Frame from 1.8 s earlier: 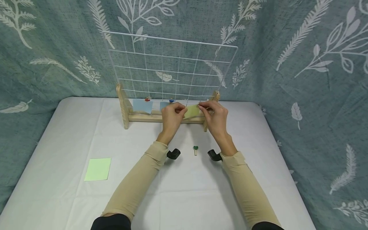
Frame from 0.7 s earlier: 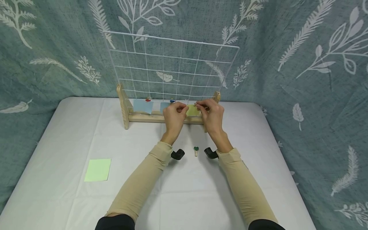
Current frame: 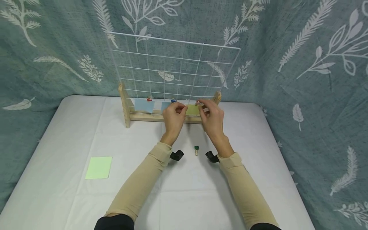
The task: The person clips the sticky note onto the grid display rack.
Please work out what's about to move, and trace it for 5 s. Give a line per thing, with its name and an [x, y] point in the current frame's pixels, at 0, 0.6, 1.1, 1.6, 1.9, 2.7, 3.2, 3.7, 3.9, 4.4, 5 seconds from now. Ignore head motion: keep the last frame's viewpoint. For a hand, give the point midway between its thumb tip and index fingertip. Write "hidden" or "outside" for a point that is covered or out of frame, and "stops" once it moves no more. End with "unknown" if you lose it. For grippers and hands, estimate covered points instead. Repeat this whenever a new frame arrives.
left hand: [191, 107] [187, 113] [180, 119] [171, 125] [163, 128] [142, 137] [119, 141] [107, 150] [105, 154] [103, 158] [99, 159]
right hand: [203, 103] [206, 116] [200, 130] [199, 139] [198, 141] [200, 144] stops

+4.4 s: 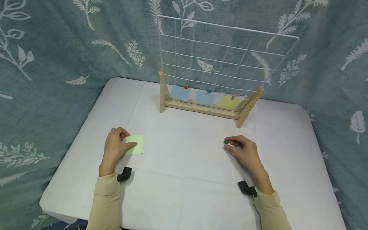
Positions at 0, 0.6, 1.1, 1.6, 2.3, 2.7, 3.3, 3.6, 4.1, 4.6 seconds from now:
light green sticky note: [133, 144] [141, 147] [146, 147] [150, 142] [170, 130] [181, 124] [200, 118] [208, 113] [217, 106] [227, 100]
green heart wooden clip: [227, 144] [228, 145] [231, 144] [230, 145] [230, 144] [231, 138] [236, 121] [237, 115] [237, 108] [241, 97]
left hand: [138, 139] [135, 139] [137, 139] [142, 133] [160, 122] [168, 116] [185, 110] [192, 106] [202, 98] [212, 92]
right hand: [229, 142] [231, 143] [232, 142] [232, 144] [232, 143] [234, 137] [240, 121] [241, 115] [241, 108] [245, 98]

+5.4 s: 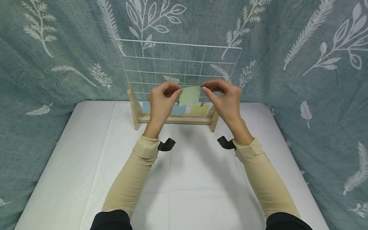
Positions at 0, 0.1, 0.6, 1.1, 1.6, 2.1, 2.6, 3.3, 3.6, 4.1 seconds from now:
light green sticky note: [189, 96] [190, 94] [191, 90] [192, 87] stops
green heart wooden clip: [202, 87] [202, 85] [200, 78] [199, 77] stops
left hand: [186, 90] [187, 88] [188, 84] [189, 82] [189, 80] [190, 79] [190, 79] [186, 81] [186, 85] [186, 94]
right hand: [207, 87] [207, 85] [205, 80] [204, 78] [203, 76] [202, 76] [202, 75] [205, 78] [207, 84] [209, 96]

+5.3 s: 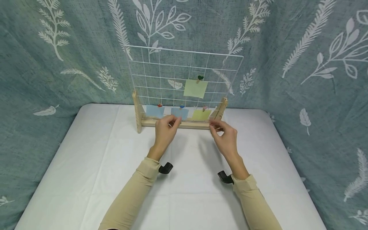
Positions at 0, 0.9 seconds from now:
left hand: [185, 120] [175, 131]
right hand: [214, 123] [219, 138]

